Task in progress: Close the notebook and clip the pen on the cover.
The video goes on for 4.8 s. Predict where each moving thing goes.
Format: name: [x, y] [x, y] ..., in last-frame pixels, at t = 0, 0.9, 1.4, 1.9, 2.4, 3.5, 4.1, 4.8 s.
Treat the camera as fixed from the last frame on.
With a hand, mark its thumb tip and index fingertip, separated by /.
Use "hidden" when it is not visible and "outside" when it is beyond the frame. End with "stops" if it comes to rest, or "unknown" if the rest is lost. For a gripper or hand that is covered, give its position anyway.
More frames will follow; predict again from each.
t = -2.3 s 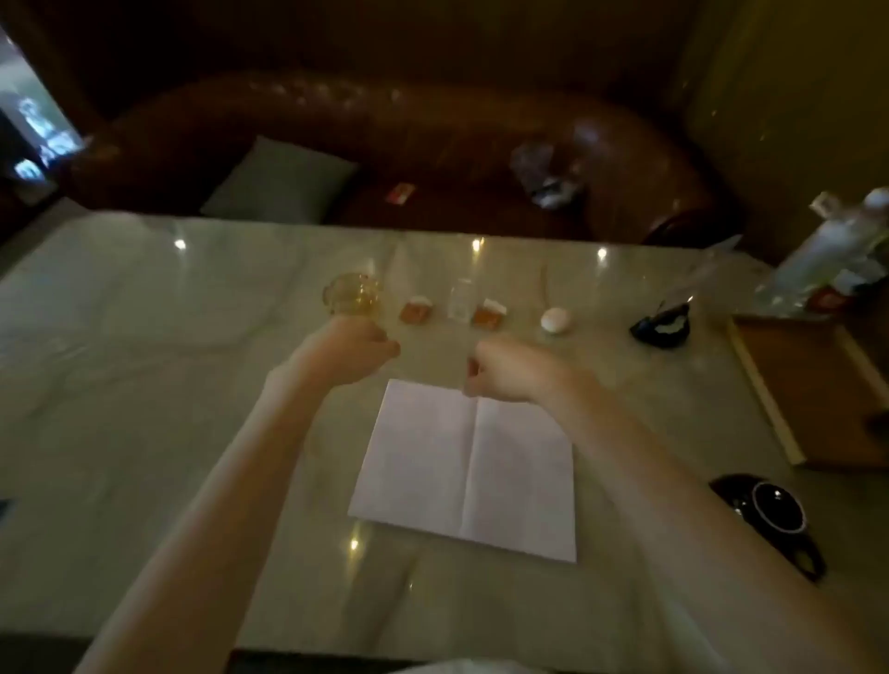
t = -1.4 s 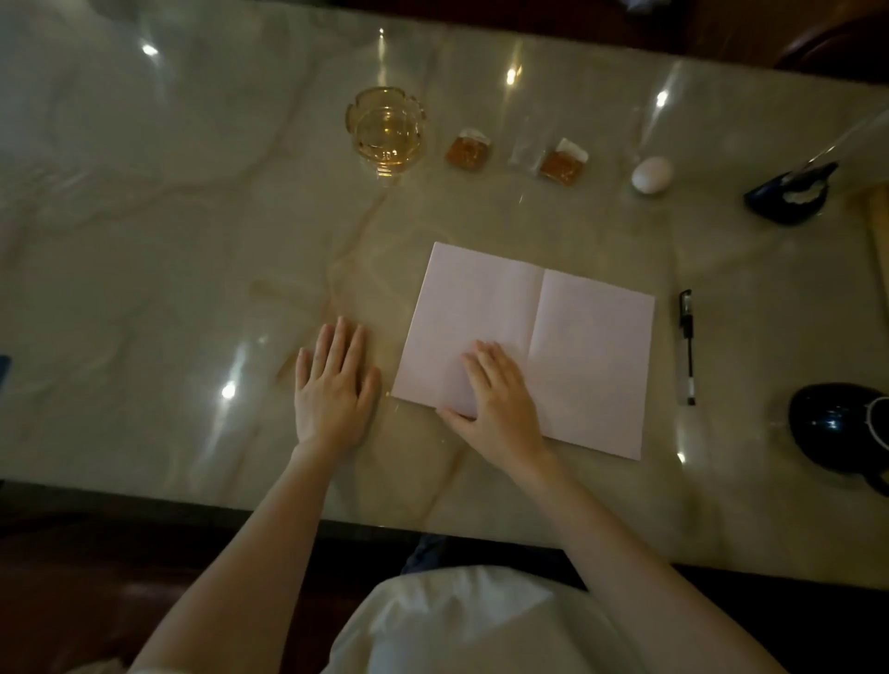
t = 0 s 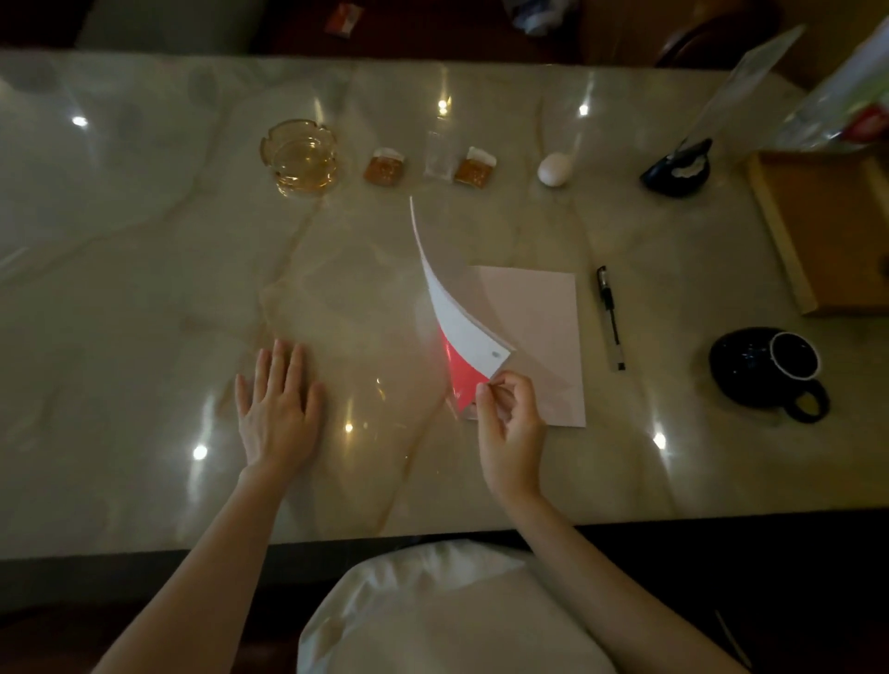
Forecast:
red and white notebook: [503, 341] [528, 341] stops
black pen: [611, 315] [611, 315] [611, 315] [611, 315] [607, 318] [529, 223] [497, 250] [486, 250]
left hand: [316, 382]/[294, 343] [438, 365]/[423, 325] [443, 350]/[426, 325] [503, 345]/[490, 304] [494, 320]/[485, 311] [493, 273]/[496, 267] [497, 266]/[503, 252] [496, 267]/[501, 252]
right hand: [484, 387]/[486, 377] [540, 421]/[537, 425] [583, 391]/[579, 396] [607, 296]/[612, 286] [597, 274]/[607, 273] [553, 186]/[557, 184] [493, 224]/[498, 216] [488, 246]/[485, 239]

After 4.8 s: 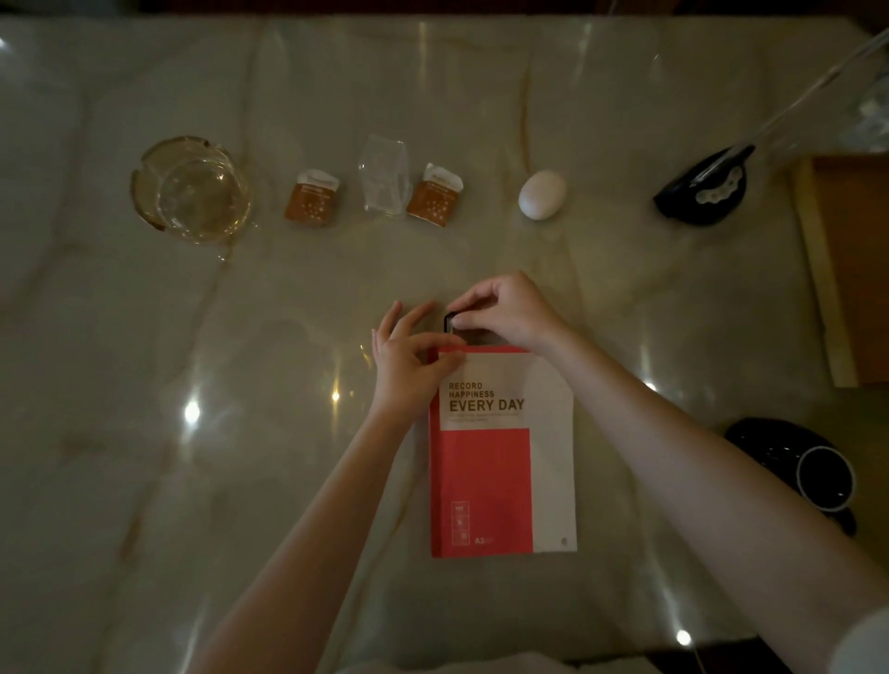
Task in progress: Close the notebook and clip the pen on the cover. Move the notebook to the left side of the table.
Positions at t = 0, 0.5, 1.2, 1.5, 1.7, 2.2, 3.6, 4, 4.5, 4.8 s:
red and white notebook: [501, 449] [501, 449] [501, 449] [501, 449] [508, 452] [431, 429] outside outside outside outside
black pen: [449, 325] [449, 331] [448, 339] [448, 339] [464, 329] [380, 292] outside outside outside outside
left hand: [461, 352]/[466, 339] [459, 350]/[463, 341] [457, 440]/[407, 382] [465, 450]/[421, 411] [474, 458]/[449, 426] [394, 441]/[374, 397] outside outside outside outside
right hand: [451, 322]/[447, 308] [447, 334]/[446, 324] [532, 428]/[550, 379] [531, 458]/[551, 394] [532, 454]/[553, 395] [493, 415]/[507, 371] outside outside outside outside

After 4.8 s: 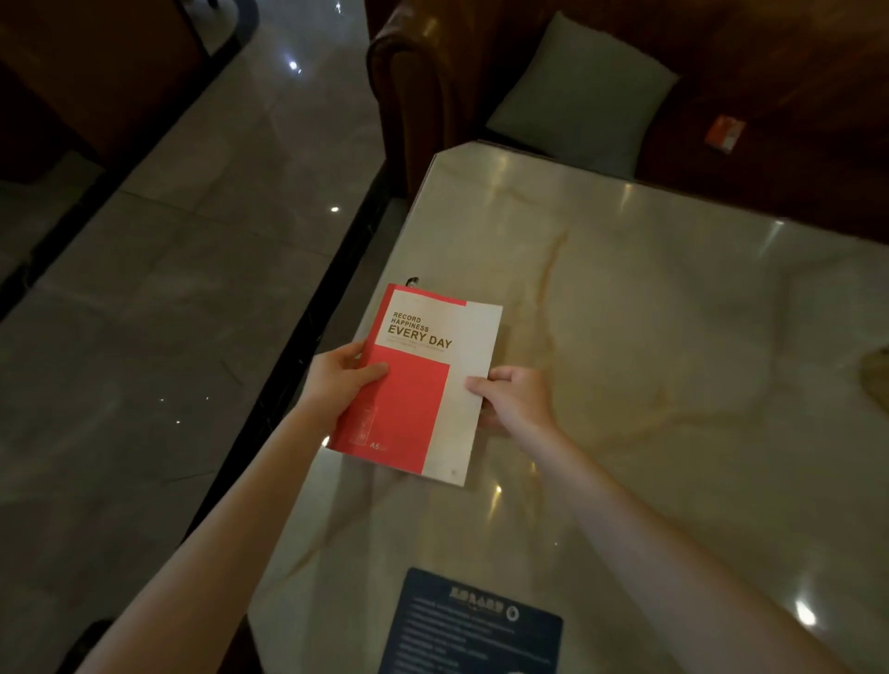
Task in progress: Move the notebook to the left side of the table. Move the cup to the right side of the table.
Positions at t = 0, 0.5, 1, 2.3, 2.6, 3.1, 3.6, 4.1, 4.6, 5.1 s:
red and white notebook: [421, 382] [411, 379] [413, 381] [556, 482] [556, 482] hidden hidden hidden hidden hidden
black pen: [411, 282] [397, 287] [399, 287] [598, 401] [598, 401] hidden hidden hidden hidden hidden
left hand: [387, 365]/[376, 341] [374, 365]/[352, 339] [383, 383]/[364, 357] outside outside outside outside outside outside outside
right hand: [457, 381]/[463, 392] [446, 383]/[458, 393] [456, 406]/[454, 405] outside outside outside outside outside outside outside

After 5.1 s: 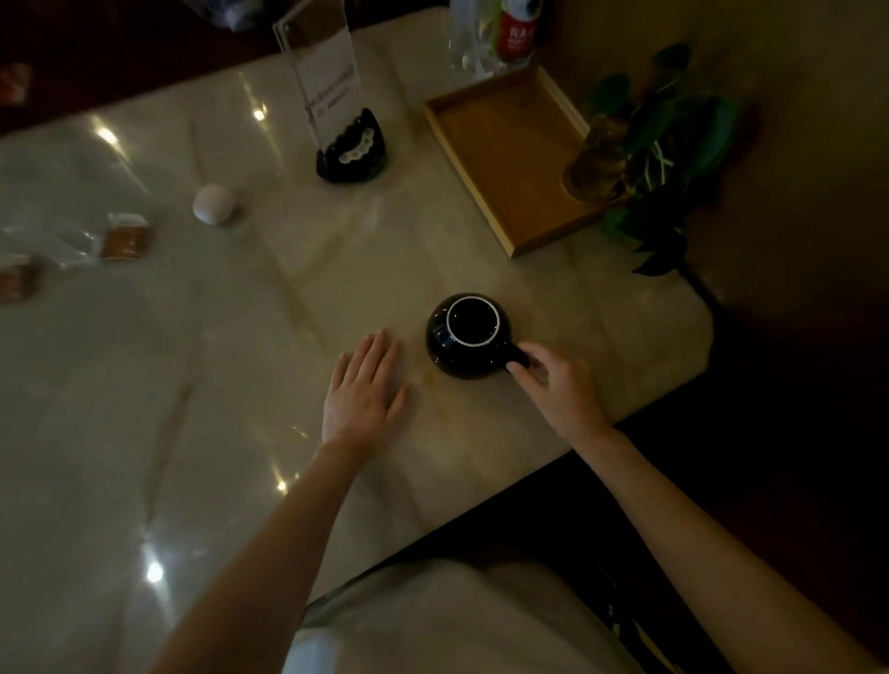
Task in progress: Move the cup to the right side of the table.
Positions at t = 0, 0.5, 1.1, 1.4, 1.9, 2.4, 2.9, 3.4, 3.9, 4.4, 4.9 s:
black cup with white inside: [468, 335] [469, 335] [473, 313] [479, 315] [511, 298] [512, 301] [512, 301] [519, 292] [521, 279] [534, 268] [548, 262]
left hand: [410, 383]/[393, 340] [403, 352]/[381, 318] [406, 355]/[385, 317] [407, 355]/[384, 319] [406, 356]/[384, 319] [407, 355]/[384, 317] [407, 340]/[385, 317] [470, 308]/[441, 267] stops
right hand: [511, 361]/[517, 341] [506, 360]/[513, 338] [523, 335]/[517, 339] [517, 345]/[510, 350] [520, 354]/[503, 358] [524, 353]/[511, 359] [520, 353]/[510, 357] [550, 331]/[545, 333] [571, 275]/[563, 281] [577, 246]/[571, 254] [592, 243]/[584, 260]

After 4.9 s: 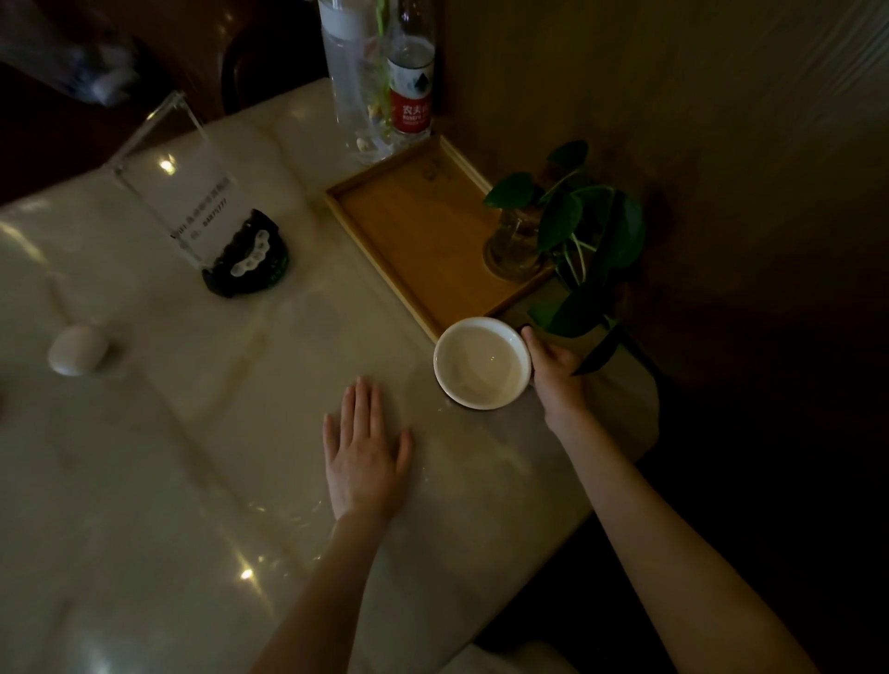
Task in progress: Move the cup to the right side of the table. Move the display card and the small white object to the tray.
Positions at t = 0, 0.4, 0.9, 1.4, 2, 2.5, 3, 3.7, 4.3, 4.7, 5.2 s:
clear display card stand with black base: [213, 213] [213, 213] [213, 213] [213, 213] [213, 213] [213, 213] [227, 220] [223, 195] [338, 131] [403, 96] [415, 118]
small white egg-shaped object: [76, 349] [76, 349] [76, 349] [76, 349] [76, 349] [76, 349] [88, 343] [88, 312] [227, 238] [319, 201] [358, 196]
left hand: [408, 426]/[368, 380] [408, 426]/[369, 382] [408, 425]/[371, 382] [290, 454]/[287, 416] [86, 346]/[47, 291] [99, 340]/[21, 313] [108, 353]/[61, 336] [116, 318]/[67, 301] [249, 241]/[202, 210] [340, 202]/[299, 178] [371, 198]/[340, 178]
right hand: [524, 331]/[519, 354] [523, 332]/[519, 345] [499, 425]/[504, 405] [355, 464]/[359, 416] [174, 313]/[188, 226] [214, 290]/[260, 192] [198, 289]/[242, 204] [196, 281]/[227, 189] [298, 230]/[335, 135] [352, 183]/[400, 98] [371, 179]/[425, 124]

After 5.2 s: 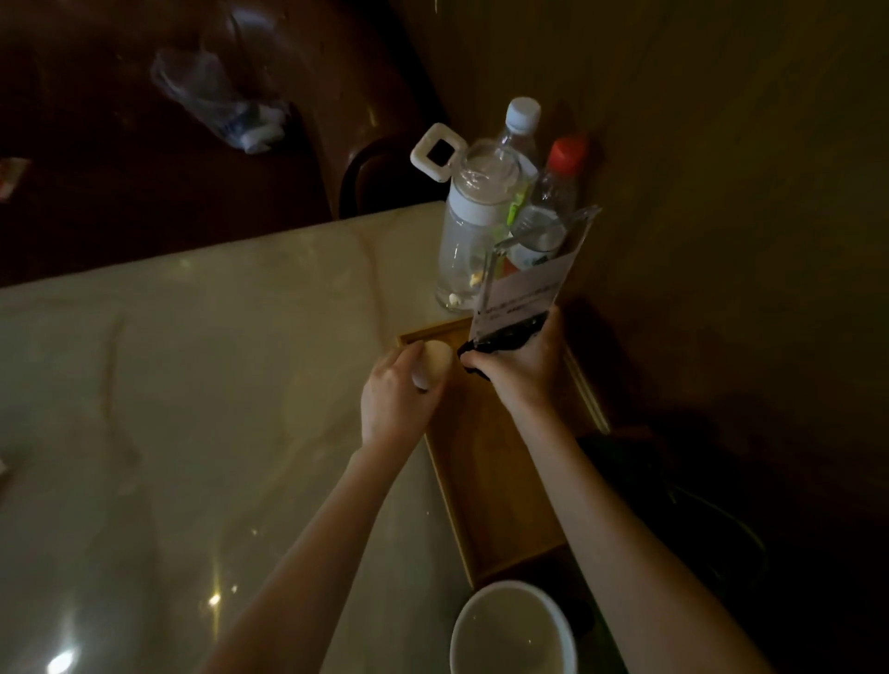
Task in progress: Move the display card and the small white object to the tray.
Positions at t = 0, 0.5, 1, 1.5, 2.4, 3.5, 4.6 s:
clear display card stand with black base: [520, 299] [525, 309] [526, 315] [525, 316] [521, 307] stops
left hand: [444, 372]/[419, 337] [452, 376]/[426, 355] [436, 386]/[395, 345] [382, 411]/[341, 376] stops
right hand: [450, 352]/[529, 299] [461, 352]/[539, 311] [472, 357]/[561, 327] [477, 371]/[553, 340] [480, 353]/[551, 329] [425, 374]/[449, 347] [413, 364]/[448, 341]

